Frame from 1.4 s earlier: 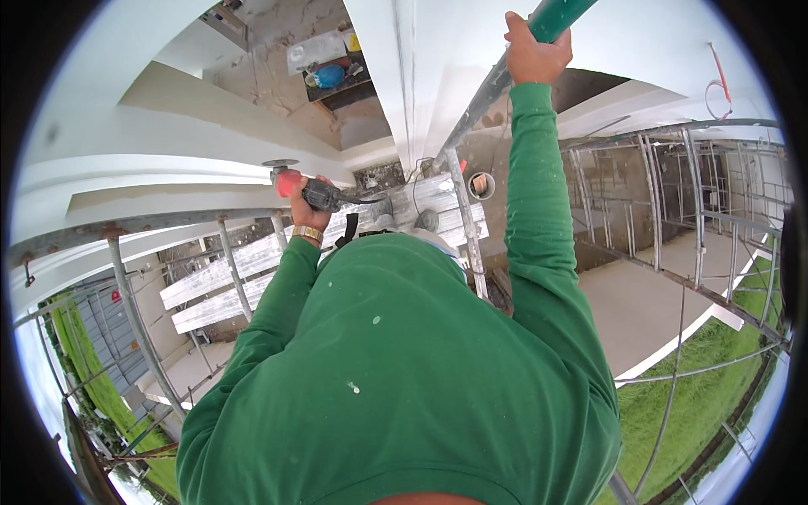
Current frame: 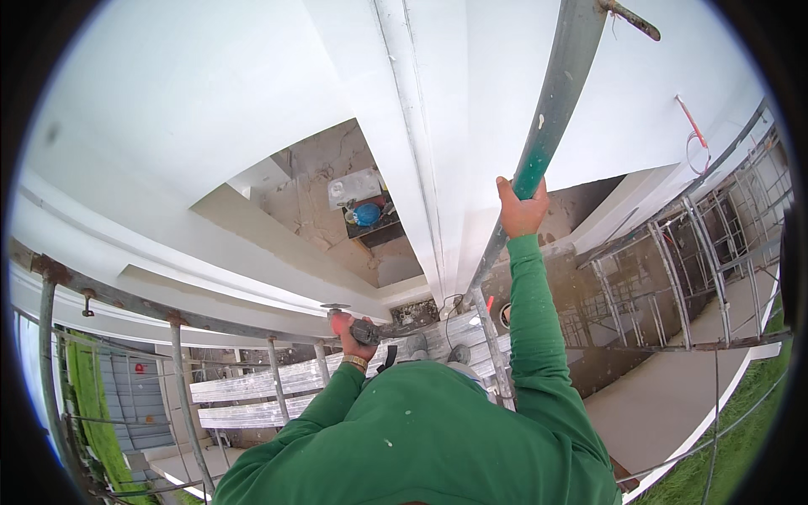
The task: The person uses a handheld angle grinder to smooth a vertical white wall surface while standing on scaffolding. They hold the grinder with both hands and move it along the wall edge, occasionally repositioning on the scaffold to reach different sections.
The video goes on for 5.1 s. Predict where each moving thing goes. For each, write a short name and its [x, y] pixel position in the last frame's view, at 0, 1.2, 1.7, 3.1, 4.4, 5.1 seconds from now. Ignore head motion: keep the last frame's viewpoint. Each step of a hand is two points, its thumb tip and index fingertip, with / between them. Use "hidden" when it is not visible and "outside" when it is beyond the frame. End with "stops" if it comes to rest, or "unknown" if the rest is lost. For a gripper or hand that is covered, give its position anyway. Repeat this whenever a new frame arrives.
red and black corded angle grinder: [348, 326] [349, 329] [348, 327] [342, 314] [277, 158] [261, 8]
left hand: [349, 317]/[354, 317] [351, 323]/[356, 324] [349, 317]/[357, 318] [343, 296]/[355, 300] [305, 168]/[303, 154] outside/[288, 3]
right hand: [501, 177]/[515, 176] [501, 183]/[516, 182] [500, 181]/[514, 182] [497, 188]/[517, 181] [360, 217]/[360, 209] [332, 107]/[360, 79]

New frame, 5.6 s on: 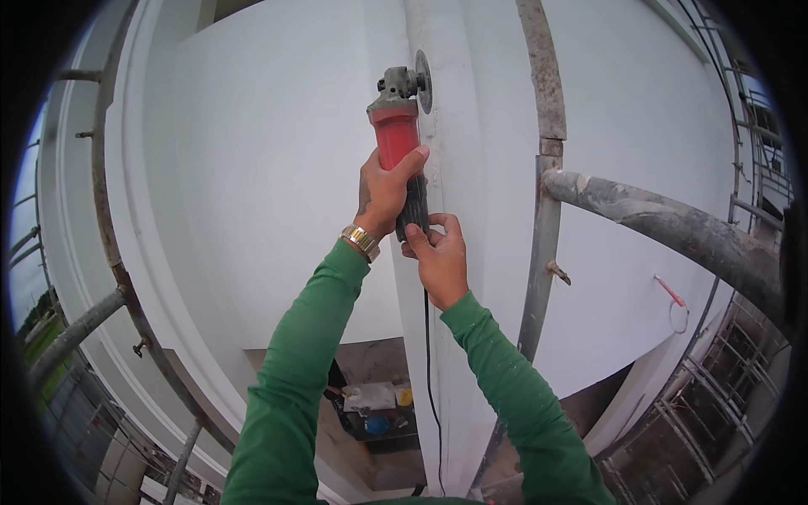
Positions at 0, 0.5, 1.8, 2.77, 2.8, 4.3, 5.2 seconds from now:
red and black corded angle grinder: [400, 143] [402, 86] outside outside outside outside outside
left hand: [424, 149]/[412, 153] [418, 77]/[420, 99] [393, 150]/[379, 129] stops
right hand: [409, 225]/[425, 221] [400, 147]/[426, 119] [371, 8]/outside outside outside outside outside/[380, 5]

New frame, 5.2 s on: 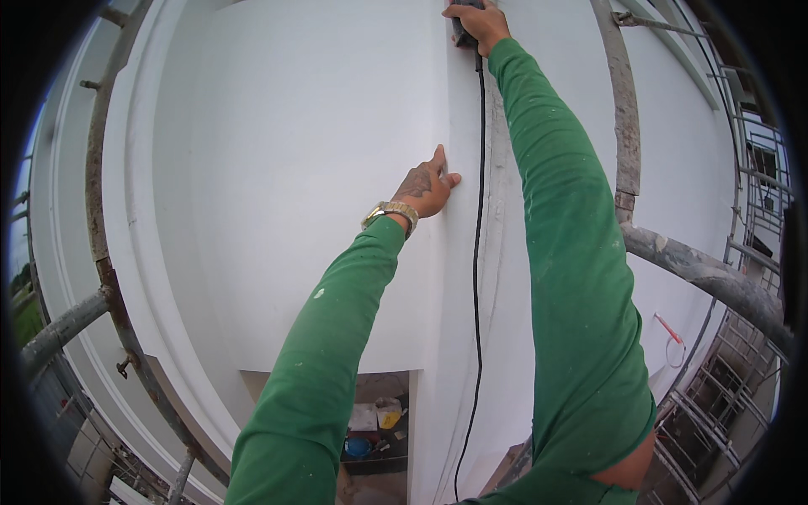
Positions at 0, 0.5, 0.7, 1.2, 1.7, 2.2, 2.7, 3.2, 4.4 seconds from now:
red and black corded angle grinder: [466, 8] [463, 12] [462, 15] [463, 23] [464, 28] [467, 34] [466, 43] [468, 51] [469, 69]
right hand: [451, 6]/[451, 16] [448, 12]/[449, 23] [448, 16]/[450, 28] [446, 23]/[447, 34] [449, 32]/[449, 41] [452, 41]/[455, 51] [451, 50]/[453, 62] [454, 58]/[461, 58] [454, 85]/[486, 62]

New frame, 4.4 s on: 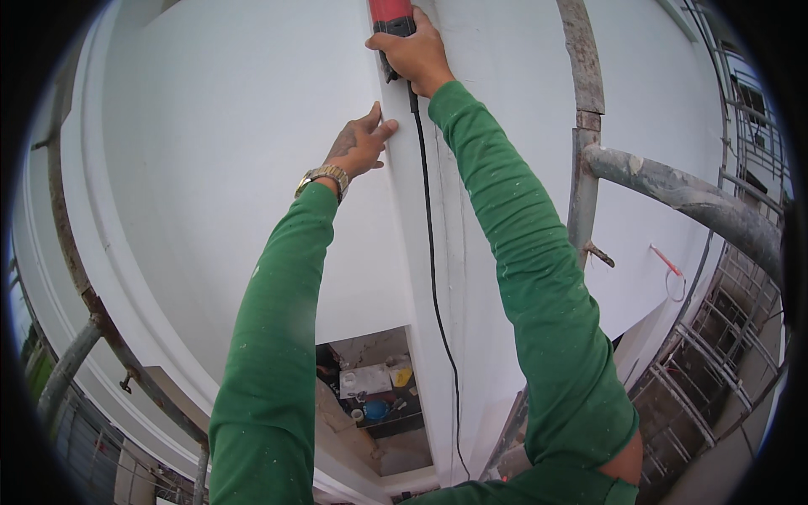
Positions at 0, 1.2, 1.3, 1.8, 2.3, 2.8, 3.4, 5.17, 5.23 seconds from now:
red and black corded angle grinder: [391, 13] [392, 26] [391, 30] [395, 43] [397, 60] [401, 76] [404, 98] [329, 332] [325, 338]
left hand: [396, 122]/[377, 107] [391, 122]/[376, 114] [390, 122]/[375, 116] [389, 121]/[376, 119] [392, 153]/[378, 144] [393, 171]/[382, 161] [397, 199]/[384, 185] [346, 325]/[349, 323] [340, 328]/[343, 327]
right hand: [376, 32]/[411, 2] [374, 64]/[400, 36] [374, 69]/[401, 39] [379, 85]/[403, 53] [382, 106]/[408, 66] [386, 123]/[413, 85] [388, 145]/[414, 103] [377, 380]/[361, 321] [385, 386]/[363, 328]

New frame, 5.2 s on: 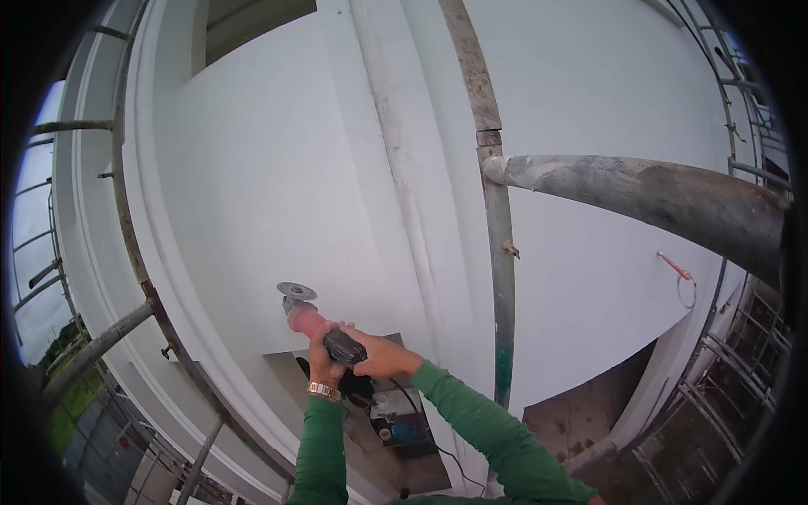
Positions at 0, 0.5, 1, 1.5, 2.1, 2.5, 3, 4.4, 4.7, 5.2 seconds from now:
red and black corded angle grinder: [317, 328] [320, 341] [317, 364] [313, 352] [312, 325] [322, 230] [344, 60] [352, 29] [353, 32] [356, 39]
left hand: [330, 323]/[335, 323] [334, 339]/[337, 339] [332, 361]/[336, 360] [331, 349]/[330, 347] [331, 322]/[326, 320] [347, 232]/[348, 234] [366, 150]/[355, 154] [379, 168]/[355, 161] stops
right hand: [358, 369]/[346, 323] [373, 381]/[351, 342] [372, 399]/[351, 363] [366, 384]/[371, 369] [358, 366]/[364, 342] [341, 279]/[351, 240] [341, 105]/[362, 78] [343, 43]/[347, 44] [343, 44]/[348, 46] [346, 52]/[349, 54]

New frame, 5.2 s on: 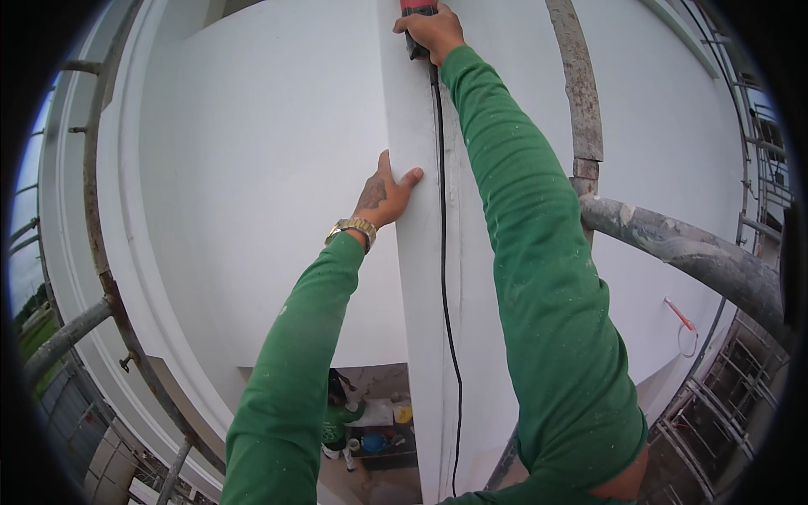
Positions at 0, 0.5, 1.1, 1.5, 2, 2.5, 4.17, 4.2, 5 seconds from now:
red and black corded angle grinder: [419, 9] [419, 14] [420, 21] [421, 27] [421, 34] [424, 40] [425, 67] [425, 68] [429, 86]
right hand: [403, 21]/[405, 25] [402, 28]/[406, 32] [402, 42]/[414, 38] [398, 56]/[421, 39] [401, 66]/[425, 48] [404, 74]/[427, 55] [405, 113]/[436, 83] [405, 113]/[436, 84] [412, 130]/[437, 99]

